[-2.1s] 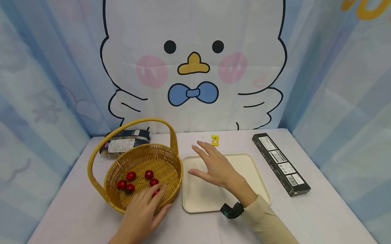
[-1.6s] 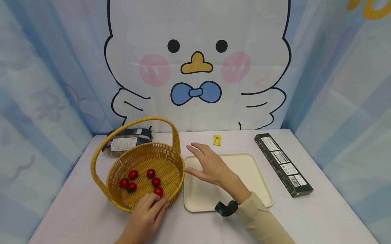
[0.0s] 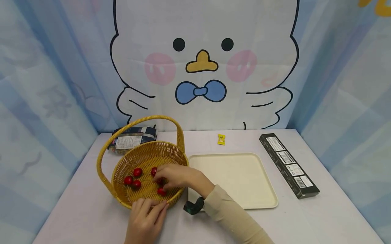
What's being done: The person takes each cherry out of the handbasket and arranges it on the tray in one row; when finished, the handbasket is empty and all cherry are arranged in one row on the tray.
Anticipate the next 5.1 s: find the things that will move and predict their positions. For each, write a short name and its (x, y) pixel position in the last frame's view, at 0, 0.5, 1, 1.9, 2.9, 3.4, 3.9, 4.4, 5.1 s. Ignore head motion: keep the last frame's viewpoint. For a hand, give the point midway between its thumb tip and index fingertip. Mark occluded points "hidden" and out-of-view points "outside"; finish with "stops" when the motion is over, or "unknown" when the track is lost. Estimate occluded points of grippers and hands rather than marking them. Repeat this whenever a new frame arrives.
red cherry: (161, 191) (160, 192) (159, 185) (188, 158) (197, 157) (194, 163) stops
right hand: (160, 186) (162, 193) (158, 186) (187, 160) (197, 156) (195, 163) (195, 162) (196, 153) (174, 159)

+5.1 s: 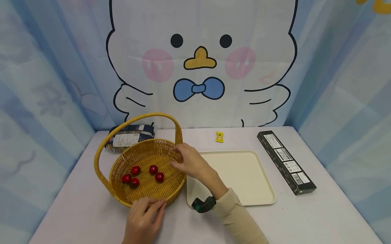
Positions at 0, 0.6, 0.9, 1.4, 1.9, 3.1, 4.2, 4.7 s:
red cherry: (159, 177) (159, 177) (158, 175) (157, 173) (157, 174) (191, 152) (203, 158) (203, 159)
right hand: (173, 157) (159, 166) (159, 174) (158, 181) (157, 178) (190, 153) (203, 159) (203, 159)

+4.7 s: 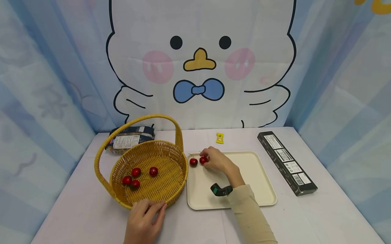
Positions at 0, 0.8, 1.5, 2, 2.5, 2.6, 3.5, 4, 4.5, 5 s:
red cherry: (153, 171) (153, 171) (153, 171) (153, 171) (153, 171) (153, 171) (156, 175) (157, 173) (172, 164) (192, 157)
right hand: (203, 160) (201, 153) (181, 153) (162, 160) (156, 167) (156, 168) (157, 176) (157, 173) (172, 165) (192, 159)

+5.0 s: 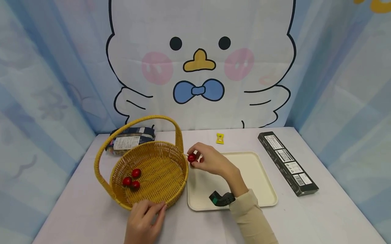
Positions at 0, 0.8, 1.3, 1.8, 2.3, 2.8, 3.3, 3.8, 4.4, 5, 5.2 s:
red cherry: (192, 158) (210, 153) (212, 157) (213, 160) stops
right hand: (192, 159) (210, 154) (212, 157) (212, 159) (213, 156) (208, 151) (183, 152) (154, 155) (140, 163) (140, 176) (140, 174)

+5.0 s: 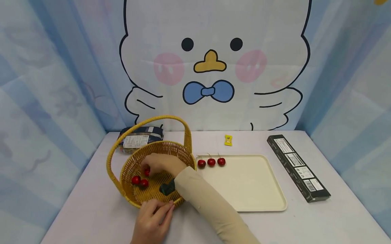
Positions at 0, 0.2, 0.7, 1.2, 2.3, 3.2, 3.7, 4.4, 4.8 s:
red cherry: (147, 172) (148, 171) (154, 164) (172, 160) (225, 152) (232, 160) stops
right hand: (148, 175) (148, 173) (154, 166) (171, 161) (223, 153) (230, 160) (231, 159) (230, 151) (219, 147)

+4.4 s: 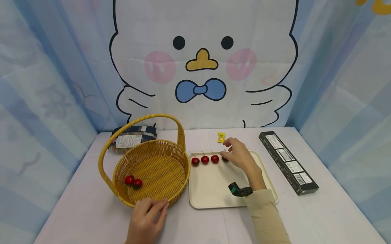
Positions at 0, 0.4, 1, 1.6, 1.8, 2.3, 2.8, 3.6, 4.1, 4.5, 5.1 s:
red cherry: (138, 183) (138, 183) (138, 183) (138, 183) (138, 183) (138, 183) (137, 181) (138, 179) (149, 175) (160, 173) (178, 166)
right hand: (223, 148) (212, 144) (178, 149) (146, 159) (141, 165) (138, 179) (139, 184) (142, 183) (151, 175) (162, 173) (179, 168)

